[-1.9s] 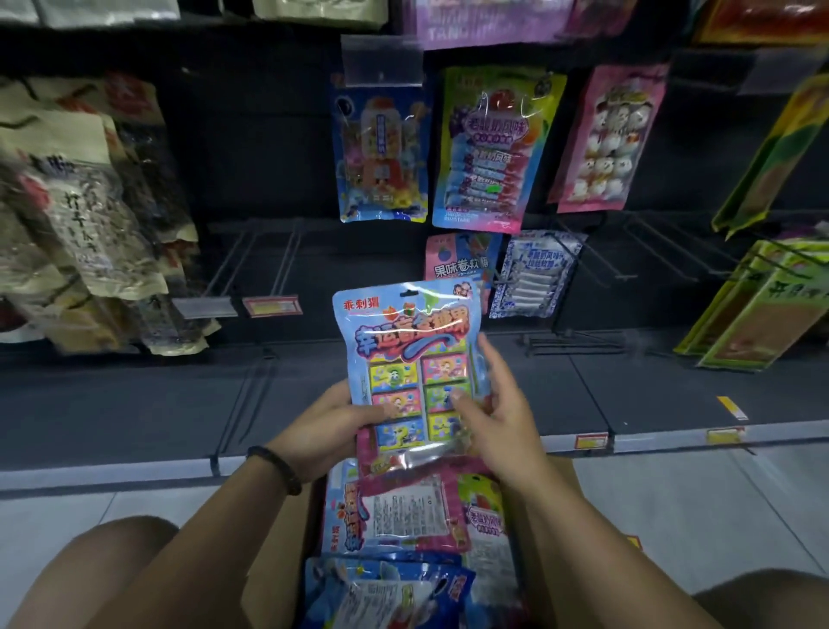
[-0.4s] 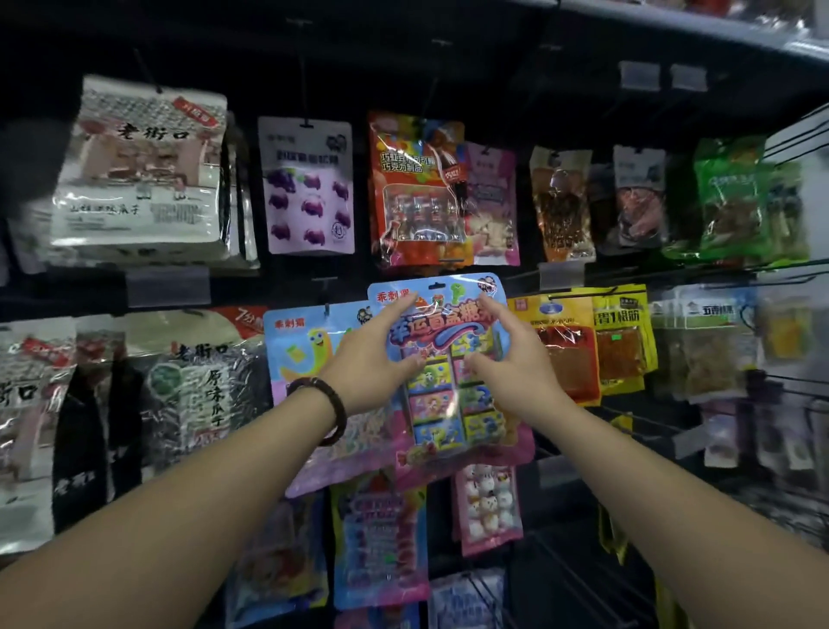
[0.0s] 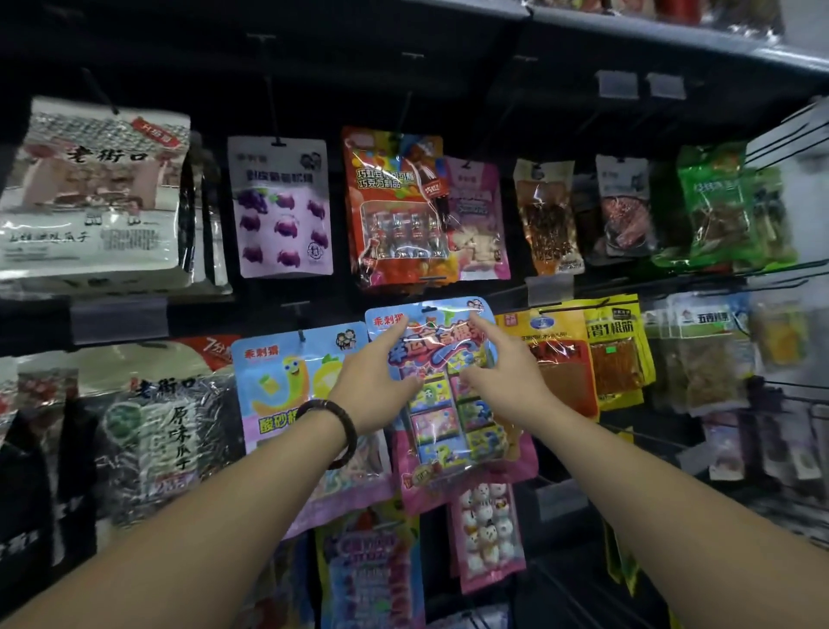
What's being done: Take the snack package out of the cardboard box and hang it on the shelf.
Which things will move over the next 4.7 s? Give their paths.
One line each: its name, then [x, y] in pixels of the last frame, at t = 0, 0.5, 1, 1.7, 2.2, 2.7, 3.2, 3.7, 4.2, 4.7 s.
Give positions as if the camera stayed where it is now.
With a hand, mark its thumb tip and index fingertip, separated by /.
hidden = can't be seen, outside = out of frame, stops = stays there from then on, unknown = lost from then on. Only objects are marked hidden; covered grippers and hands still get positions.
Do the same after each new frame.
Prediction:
light blue and pink candy pack: [444, 399] [424, 397] [434, 397] stops
left hand: [420, 375]/[404, 312] [400, 397]/[390, 336] [340, 583]/[340, 586] outside outside outside outside outside outside outside
right hand: [466, 369]/[469, 312] [454, 395]/[451, 332] [415, 524]/[412, 502] outside outside outside outside outside outside outside

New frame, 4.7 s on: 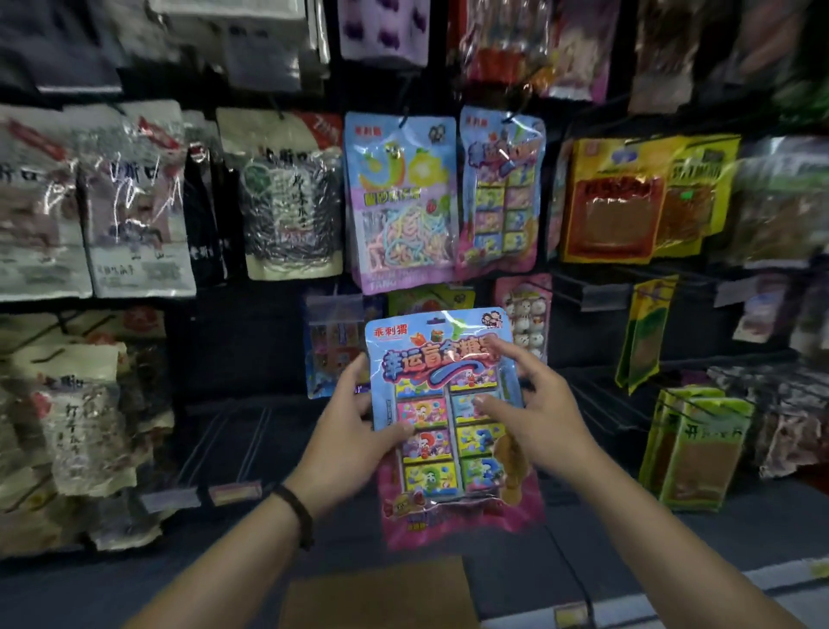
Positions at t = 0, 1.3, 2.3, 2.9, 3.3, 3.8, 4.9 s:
light blue and pink candy pack: [449, 425] [514, 208] [502, 196] stops
left hand: [413, 425]/[381, 358] [491, 197]/[486, 117] [410, 489]/[407, 492] outside outside outside outside
right hand: [475, 398]/[486, 338] [535, 171]/[539, 126] [436, 461]/[428, 428] outside outside outside [386, 613]/[389, 583]

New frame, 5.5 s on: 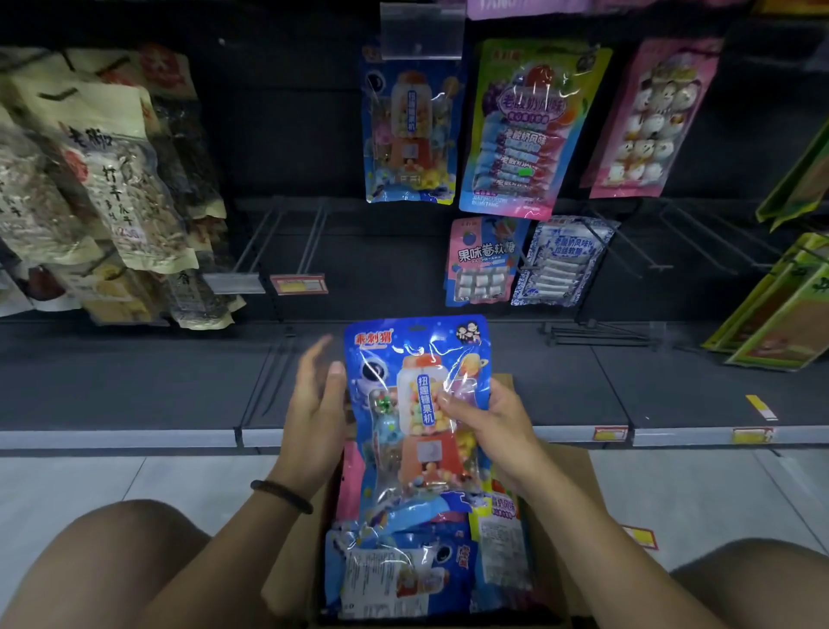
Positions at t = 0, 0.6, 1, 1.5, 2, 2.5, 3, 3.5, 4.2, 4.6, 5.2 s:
dark blue candy machine pack: [420, 421] [407, 317] [423, 195] [423, 176] [415, 155] stops
dark blue candy machine pack: [399, 573] [399, 573] [399, 573] [399, 573] [399, 573] [399, 573] [399, 573] [370, 571] [402, 484] [407, 391] [403, 359]
left hand: [345, 367]/[350, 342] [356, 250]/[380, 249] [404, 217]/[343, 132] [398, 203]/[361, 122] [405, 264]/[375, 203] [400, 345]/[395, 339] [350, 490]/[343, 491] [362, 492]/[357, 473] [400, 487]/[390, 455] [393, 393]/[389, 393] [393, 362]/[402, 356]
right hand: [439, 399]/[441, 389] [418, 327]/[469, 232] [434, 211]/[465, 114] [430, 184]/[457, 100] [429, 162]/[452, 81] [466, 292]/[460, 279] [442, 530]/[439, 523] [421, 567]/[419, 544] [433, 442]/[436, 441] [425, 401]/[420, 394] [429, 379]/[436, 336]

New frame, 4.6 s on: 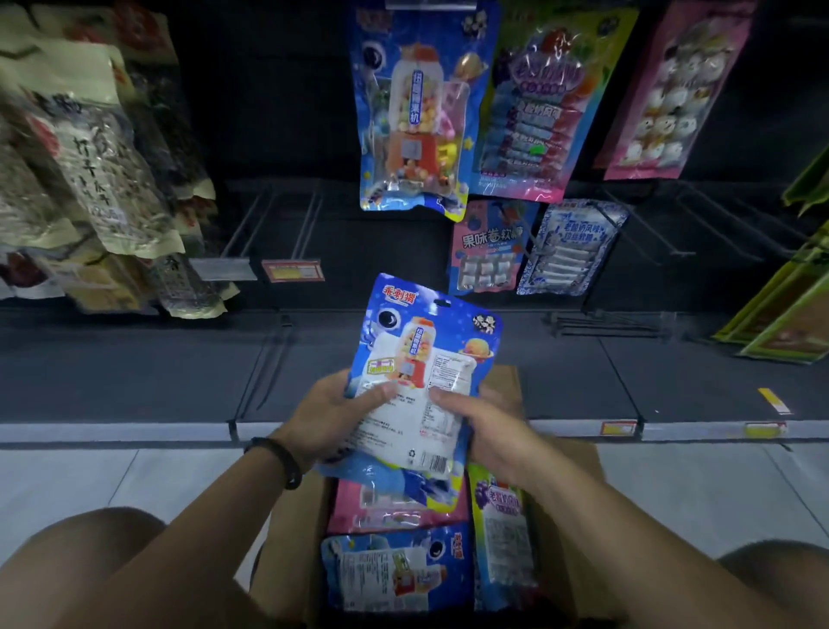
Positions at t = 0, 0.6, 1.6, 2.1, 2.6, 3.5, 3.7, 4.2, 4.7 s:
dark blue candy machine pack: [412, 389] [407, 359] [435, 189] [431, 134] [424, 132] [411, 125] stops
dark blue candy machine pack: [398, 568] [398, 568] [398, 568] [398, 568] [398, 568] [398, 568] [398, 568] [416, 576] [412, 552]
left hand: [394, 388]/[391, 388] [395, 354]/[404, 348] [398, 196]/[384, 177] [383, 153]/[374, 123] [390, 181]/[358, 124] [415, 379]/[417, 354] [398, 489]/[398, 463] [388, 597]/[390, 543] [394, 543]/[399, 500]
right hand: [430, 396]/[424, 389] [435, 373]/[442, 327] [471, 197]/[502, 105] [463, 145]/[489, 52] [456, 135]/[476, 53] [429, 370]/[435, 350] [453, 473]/[452, 475] [465, 516]/[464, 495] [484, 492]/[487, 469]

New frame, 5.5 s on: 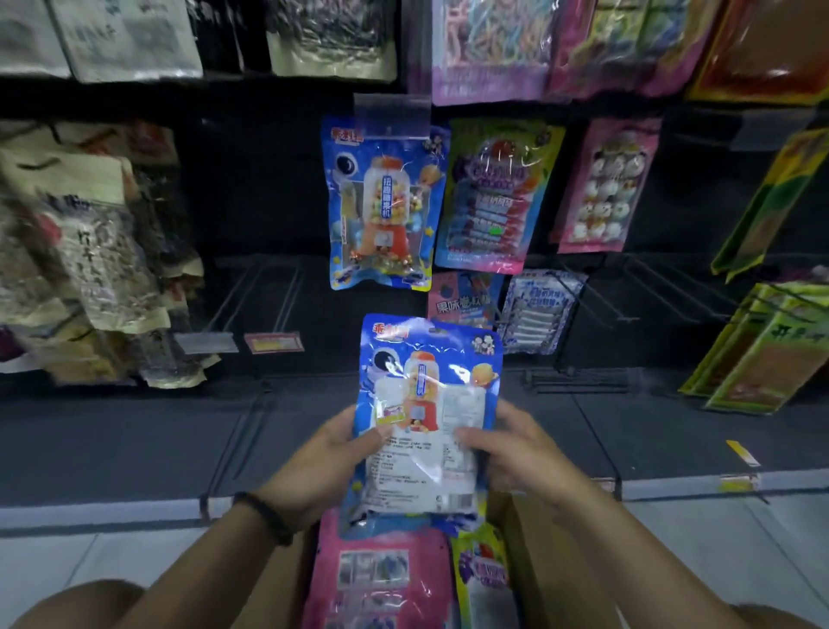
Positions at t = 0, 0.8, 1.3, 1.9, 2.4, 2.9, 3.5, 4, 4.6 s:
dark blue candy machine pack: [425, 421] [402, 423] [393, 378] [385, 249] [384, 218] [387, 208] stops
green and blue yogurt candy pack: [483, 577] [483, 577] [483, 577] [483, 577] [483, 577] [483, 577] [483, 577] [483, 577] [470, 558]
left hand: [385, 429]/[401, 415] [386, 393]/[394, 385] [378, 406]/[365, 370] [370, 307]/[321, 234] [355, 286]/[303, 212] [369, 274]/[346, 226] [363, 334]/[344, 300] [398, 541]/[399, 513] [406, 549]/[412, 520]
right hand: [459, 433]/[455, 408] [433, 413]/[430, 373] [427, 402]/[430, 334] [428, 281]/[422, 221] [421, 256]/[418, 201] [417, 233]/[414, 182] [447, 360]/[443, 337] [483, 587]/[486, 560] [466, 626]/[498, 590]

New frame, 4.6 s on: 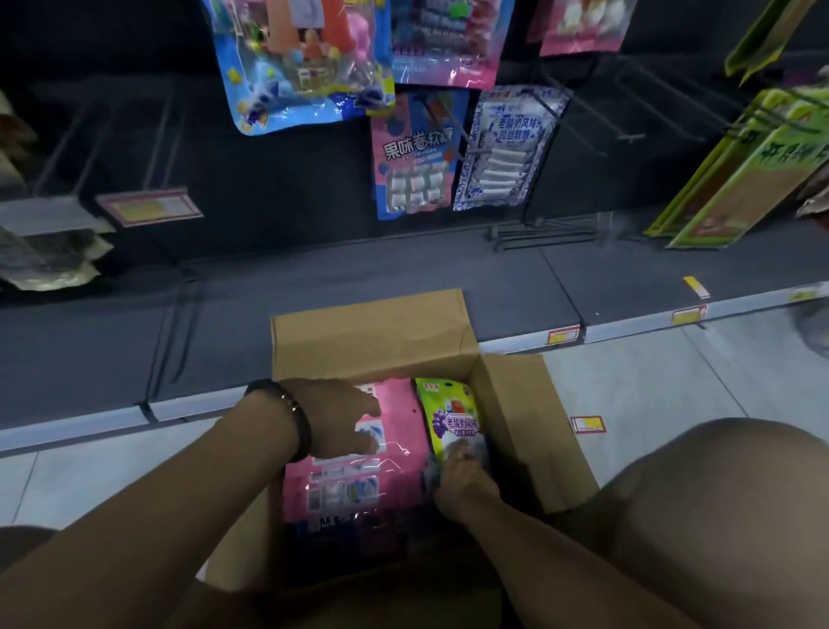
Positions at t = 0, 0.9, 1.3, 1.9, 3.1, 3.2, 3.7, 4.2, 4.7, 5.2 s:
dark blue candy machine pack: [304, 45] [304, 45] [304, 45] [304, 45] [304, 45] [304, 45] [304, 45] outside outside outside
green and blue yogurt candy pack: [452, 434] [481, 387] [527, 252] outside outside outside outside stops
left hand: [379, 431]/[383, 399] [399, 361]/[394, 369] [422, 279]/[423, 249] [465, 80]/outside [471, 59]/outside [464, 65]/outside [414, 64]/[421, 16] outside [292, 51]/outside [306, 211]/[295, 178]
right hand: [444, 473]/[472, 440] [532, 383]/[499, 382] [542, 309]/[532, 287] [558, 85]/[586, 8] [551, 46]/outside [539, 46]/outside [504, 52]/outside outside outside [387, 142]/[383, 121]

